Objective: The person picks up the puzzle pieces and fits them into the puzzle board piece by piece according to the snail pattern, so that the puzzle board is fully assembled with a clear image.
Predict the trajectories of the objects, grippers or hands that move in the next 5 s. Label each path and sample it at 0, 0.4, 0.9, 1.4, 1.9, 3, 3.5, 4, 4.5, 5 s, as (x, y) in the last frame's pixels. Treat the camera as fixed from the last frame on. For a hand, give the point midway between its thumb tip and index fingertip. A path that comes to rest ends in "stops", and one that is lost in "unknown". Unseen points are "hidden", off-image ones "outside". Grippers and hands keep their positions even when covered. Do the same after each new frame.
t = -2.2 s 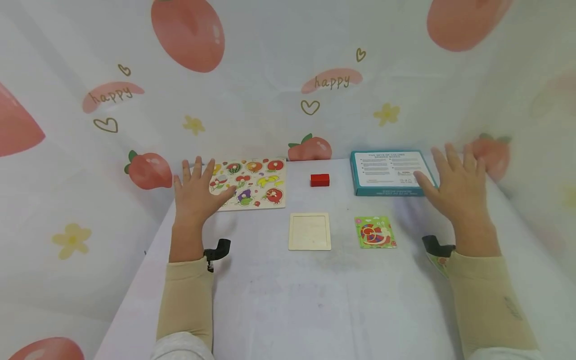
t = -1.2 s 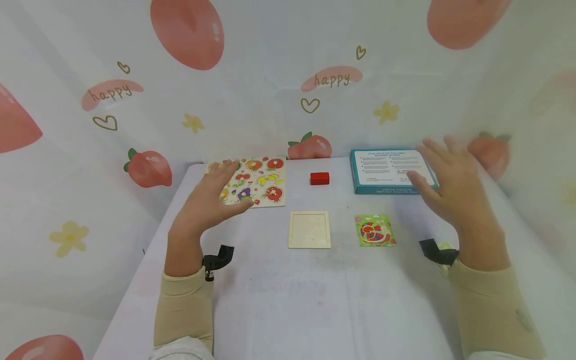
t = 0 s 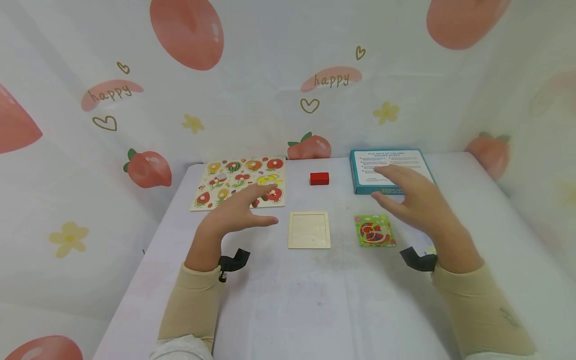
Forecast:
green corner puzzle piece with pink flower: (360, 220) (360, 220) (360, 220) (360, 220) (360, 220) (359, 219) (359, 218) (362, 213) (366, 206) (371, 198)
left hand: (274, 205) (283, 213) (285, 220) (288, 226) (289, 230) stops
right hand: (373, 185) (368, 191) (361, 199) (361, 207) (362, 215) (359, 223) (360, 223) (362, 216) (366, 208) (372, 202)

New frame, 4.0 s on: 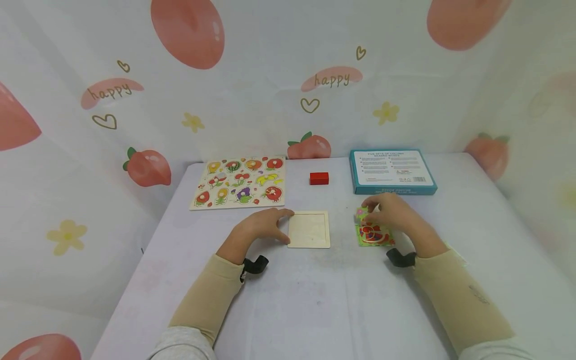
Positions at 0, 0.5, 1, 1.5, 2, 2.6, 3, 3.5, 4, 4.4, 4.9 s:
green corner puzzle piece with pink flower: (362, 213) (366, 205) (371, 197) (376, 186) (350, 189) (318, 194) (298, 207) (295, 211) (296, 214) (297, 220) (298, 222)
right hand: (361, 216) (366, 208) (371, 202) (376, 189) (351, 193) (317, 198) (297, 209) (294, 212) (296, 215) (295, 220) (296, 223)

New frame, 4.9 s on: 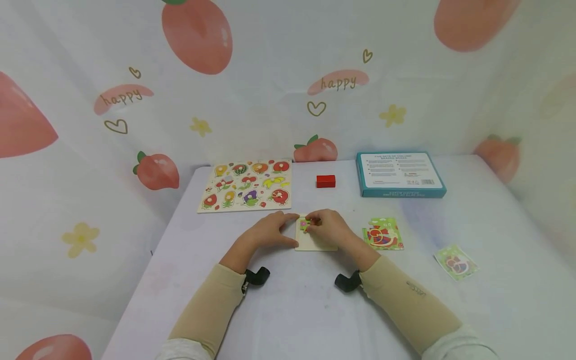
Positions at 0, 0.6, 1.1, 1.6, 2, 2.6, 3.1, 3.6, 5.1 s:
right hand: (303, 225) (302, 226) (301, 220) (308, 210) (321, 207) (350, 199) (381, 194) (396, 199) (385, 221)

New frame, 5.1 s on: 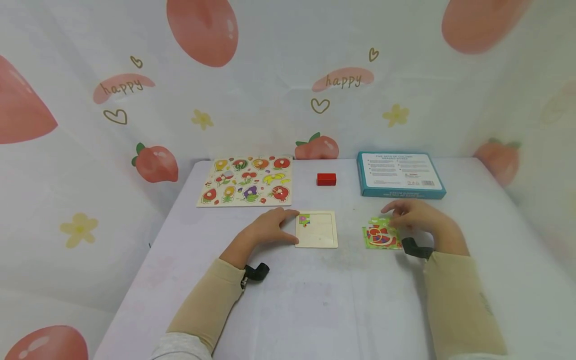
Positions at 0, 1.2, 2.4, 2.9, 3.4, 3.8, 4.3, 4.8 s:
green edge puzzle piece with red tab: (378, 222) (377, 220) (384, 210) (393, 199) (392, 193) (389, 190) (367, 197) (344, 203)
right hand: (385, 220) (376, 224) (381, 213) (389, 203) (391, 197) (389, 195) (366, 204) (341, 207)

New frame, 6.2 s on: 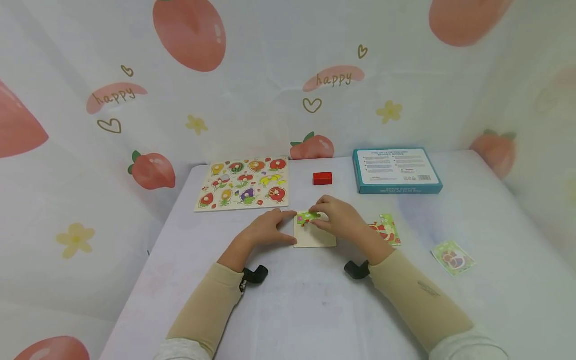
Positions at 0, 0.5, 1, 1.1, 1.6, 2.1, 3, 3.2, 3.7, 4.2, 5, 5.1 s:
right hand: (308, 221) (311, 222) (311, 222) (311, 223) (311, 224) (308, 225) (313, 208) (317, 203) (330, 198) (356, 190) (404, 178) (407, 179)

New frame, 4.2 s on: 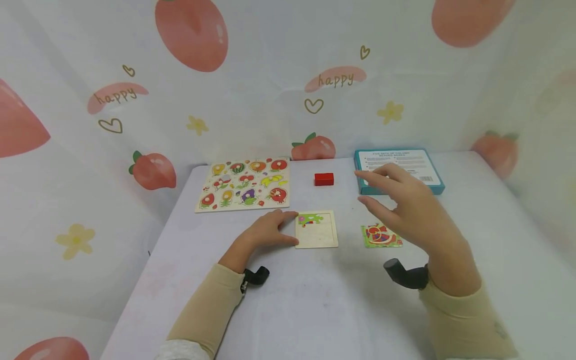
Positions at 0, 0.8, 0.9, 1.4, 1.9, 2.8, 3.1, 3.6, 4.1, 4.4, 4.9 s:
light green corner puzzle piece: (389, 219) (389, 219) (389, 219) (389, 219) (389, 219) (386, 218) (386, 218) (387, 220) (393, 214) (398, 205) (396, 195)
right hand: (358, 191) (406, 179) (410, 180) (409, 190) (400, 208) (387, 224) (388, 224) (388, 226) (391, 219) (395, 210) (394, 200)

